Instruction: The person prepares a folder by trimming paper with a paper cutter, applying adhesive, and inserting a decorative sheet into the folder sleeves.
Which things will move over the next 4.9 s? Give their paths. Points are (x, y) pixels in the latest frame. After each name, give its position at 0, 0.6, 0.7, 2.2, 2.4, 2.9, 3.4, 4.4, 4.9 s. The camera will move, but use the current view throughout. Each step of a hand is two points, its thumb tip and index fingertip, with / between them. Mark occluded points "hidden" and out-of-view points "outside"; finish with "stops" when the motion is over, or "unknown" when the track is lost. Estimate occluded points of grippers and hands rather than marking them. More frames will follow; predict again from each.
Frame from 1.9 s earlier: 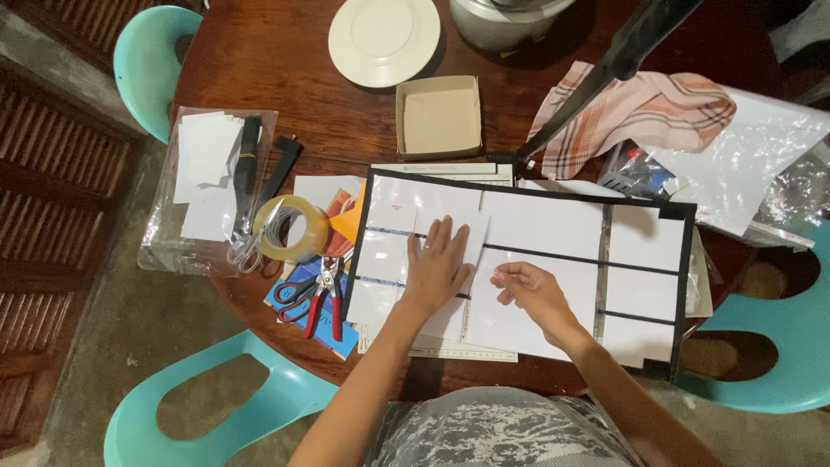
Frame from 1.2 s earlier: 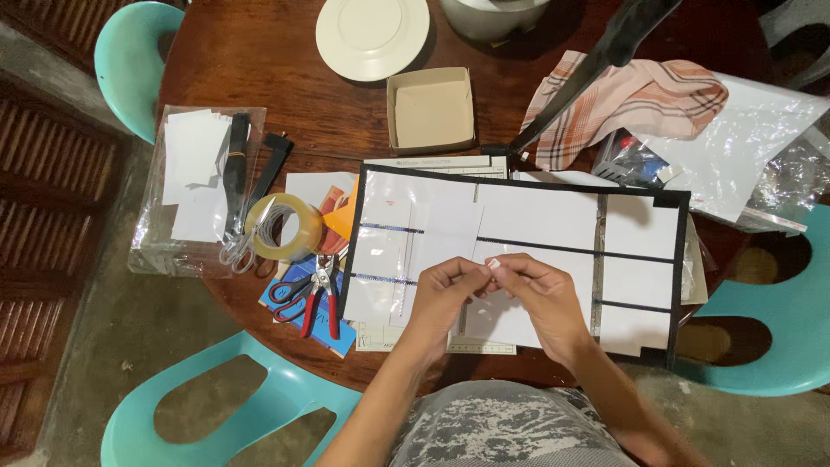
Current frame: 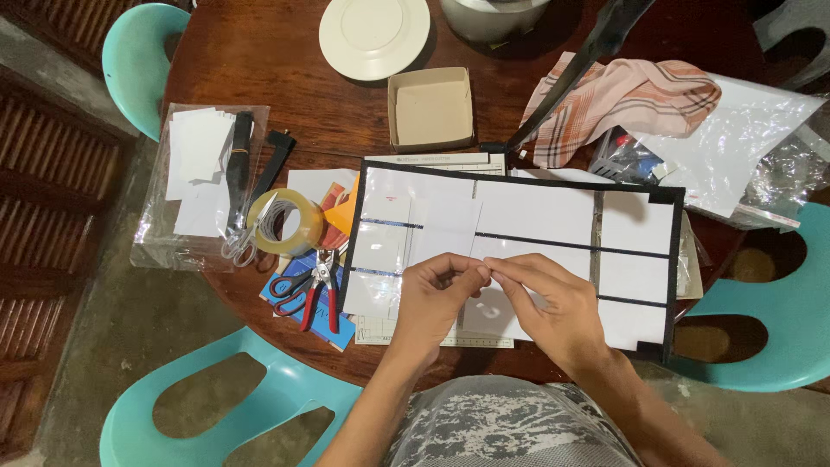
small white piece of adhesive tape: (485, 265) (484, 265) (484, 265) hidden hidden (502, 143) stops
left hand: (485, 273)/(489, 271) (485, 274)/(487, 271) (485, 274)/(487, 271) (477, 277)/(480, 280) (456, 280)/(452, 291) (455, 292)/(449, 296) (443, 277)/(448, 281) (435, 214)/(433, 214) (435, 220)/(427, 212)
right hand: (500, 280)/(489, 260) (499, 280)/(488, 261) (500, 281)/(489, 262) (521, 239)/(514, 239) (545, 211)/(553, 181) (464, 296)/(454, 281) (454, 283)/(449, 254) (465, 276)/(437, 257) (449, 273)/(442, 247)

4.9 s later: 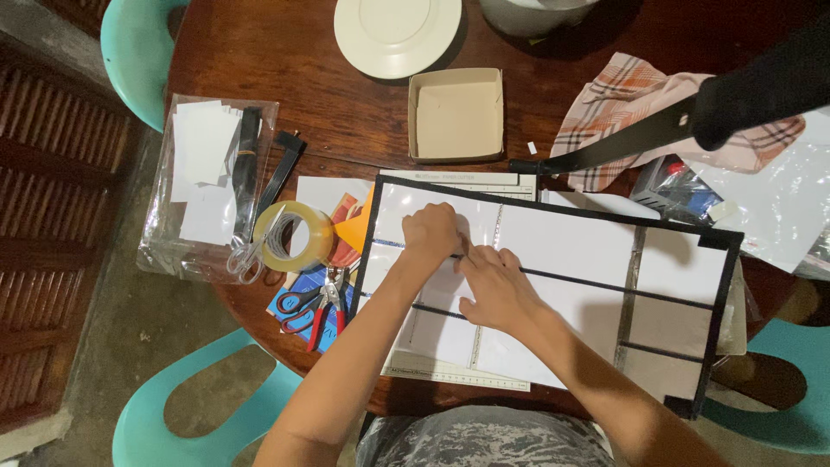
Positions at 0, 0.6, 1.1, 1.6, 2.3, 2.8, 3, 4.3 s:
black-edged folder with clear sleeves: (545, 291) (545, 291) (545, 291) (527, 302) (392, 255) (404, 289) (419, 294) (421, 285)
pink plaid cloth: (655, 114) (655, 114) (655, 114) (655, 114) (655, 114) (664, 123) (647, 118) (375, 321)
left hand: (454, 238)/(446, 229) (409, 211)/(405, 206) (374, 250)/(365, 249) (535, 234)/(533, 198) (243, 319)/(233, 312) (356, 322)/(368, 333) (390, 335)/(406, 354) (378, 341)/(379, 334)
right hand: (469, 305)/(463, 275) (470, 304)/(464, 269) (454, 294)/(452, 253) (495, 383)/(494, 345) (566, 343)/(560, 338) (657, 157)/(656, 144) (663, 141)/(662, 125) (412, 297)/(405, 285)

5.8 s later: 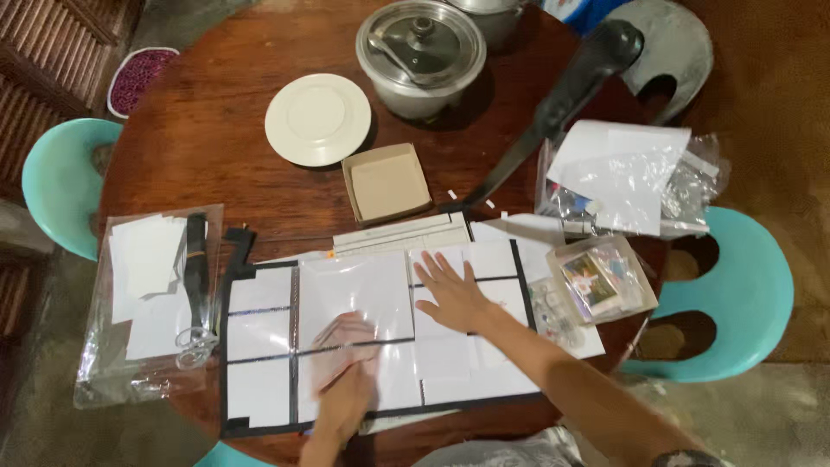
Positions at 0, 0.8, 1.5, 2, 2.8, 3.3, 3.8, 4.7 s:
pink plaid cloth: (344, 357) (136, 361) (181, 394) stops
large white paper sheet: (617, 175) (610, 171) (636, 119) (761, 52) (346, 451) (374, 432) (357, 452) (366, 430)
left hand: (366, 370)/(362, 353) (200, 367)/(176, 358) (275, 393)/(258, 373) (379, 368)/(375, 343) outside/(339, 439) (421, 445)/(409, 380) (429, 428)/(402, 377) (411, 347)/(362, 333)
right hand: (420, 304)/(419, 262) (616, 138)/(618, 133) (672, 100)/(669, 93) (814, 46)/(779, 43) (411, 382)/(392, 365) (411, 339)/(398, 321) (408, 339)/(412, 333) (408, 338)/(408, 329)

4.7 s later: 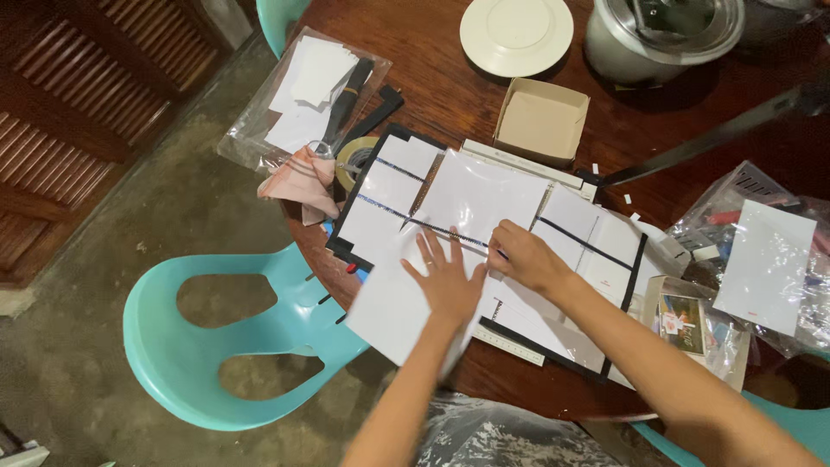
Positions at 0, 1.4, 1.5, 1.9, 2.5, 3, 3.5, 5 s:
black-edged folder with clear sleeves: (490, 252) (490, 252) (490, 252) (490, 252) (490, 252) (490, 252) (490, 252) (535, 285)
large white paper sheet: (415, 301) (444, 300) (446, 287) (458, 258) (468, 245) (488, 255) stops
left hand: (485, 267)/(452, 231) (499, 273)/(502, 233) (503, 261)/(505, 221) (510, 233)/(518, 201) (520, 215)/(530, 188) (498, 300)/(505, 276) (400, 267)/(407, 256) (378, 258)/(377, 240)
right hand: (493, 255)/(497, 248) (471, 273)/(494, 228) (469, 269)/(494, 227) (466, 264)/(497, 222) (472, 263)/(499, 226) (480, 277)/(496, 241) (506, 288)/(512, 246) (727, 293)/(742, 273)

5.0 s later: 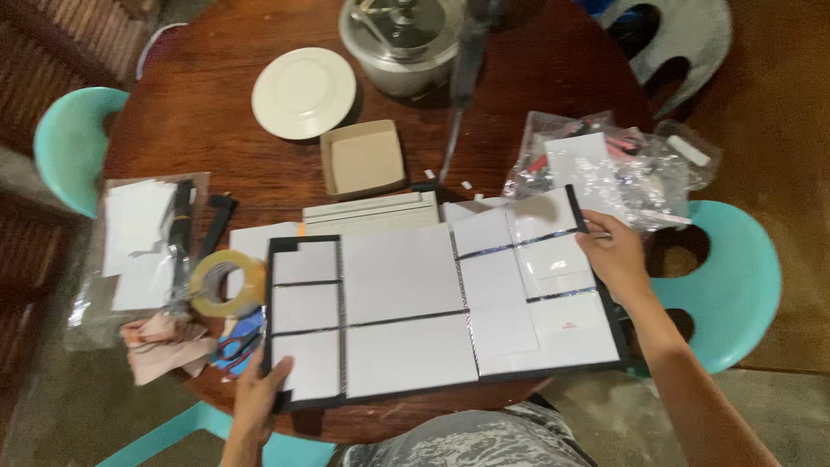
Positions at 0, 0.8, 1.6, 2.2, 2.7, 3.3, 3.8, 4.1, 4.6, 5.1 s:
narrow white sheet with small red logo: (582, 175) (604, 190) (372, 342) (285, 403) (283, 422) (298, 398) (304, 380) (306, 380) (292, 370) (292, 376)
left hand: (286, 362)/(280, 343) (291, 393)/(271, 374) (354, 362)/(338, 335) (303, 410)/(282, 357) (325, 411)/(333, 379) (336, 366)/(323, 333) (341, 332)/(321, 299) (341, 321)/(323, 292) (322, 345)/(318, 315) (320, 366)/(318, 332)
right hand: (576, 237)/(580, 213) (614, 159)/(627, 159) (416, 312)/(413, 308) (331, 337)/(318, 323) (327, 336)/(330, 330) (323, 336)/(324, 332) (318, 327)/(314, 318) (318, 329)/(317, 319) (351, 292)/(341, 269) (320, 325)/(315, 315)

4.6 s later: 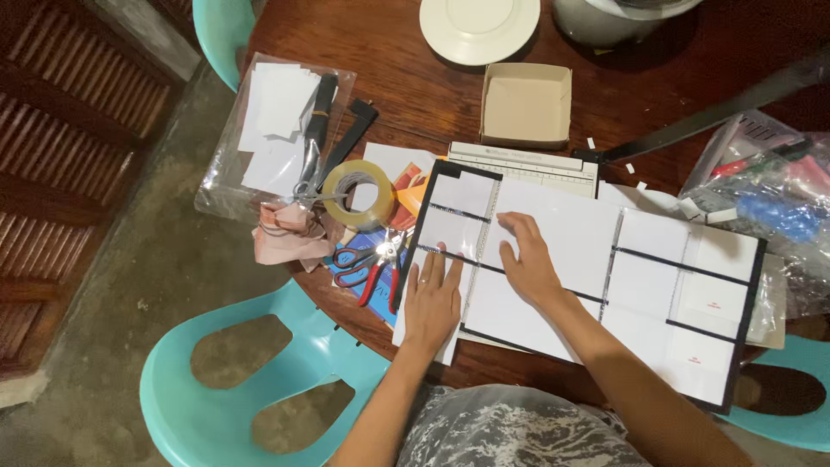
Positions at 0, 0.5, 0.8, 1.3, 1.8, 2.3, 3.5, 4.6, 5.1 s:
black-edged folder with clear sleeves: (584, 282) (584, 282) (584, 282) (584, 282) (584, 282) (584, 282) (587, 283) (555, 297) (577, 291)
narrow white sheet with small red logo: (432, 305) (433, 310) (432, 299) (437, 282) (439, 269) (446, 261) (453, 262) stops
left hand: (453, 288)/(456, 258) (449, 308)/(455, 275) (453, 297)/(453, 264) (460, 281)/(463, 247) (455, 285)/(456, 253) (457, 276)/(458, 243) (413, 285)/(410, 279) (400, 293)/(395, 279) (418, 290)/(408, 273)
right hand: (503, 246)/(499, 220) (460, 269)/(457, 258) (457, 267)/(457, 261) (458, 271)/(459, 262) (458, 270)/(458, 261) (458, 272)/(461, 263) (444, 277)/(436, 241) (656, 205)/(660, 170) (694, 167)/(691, 164)

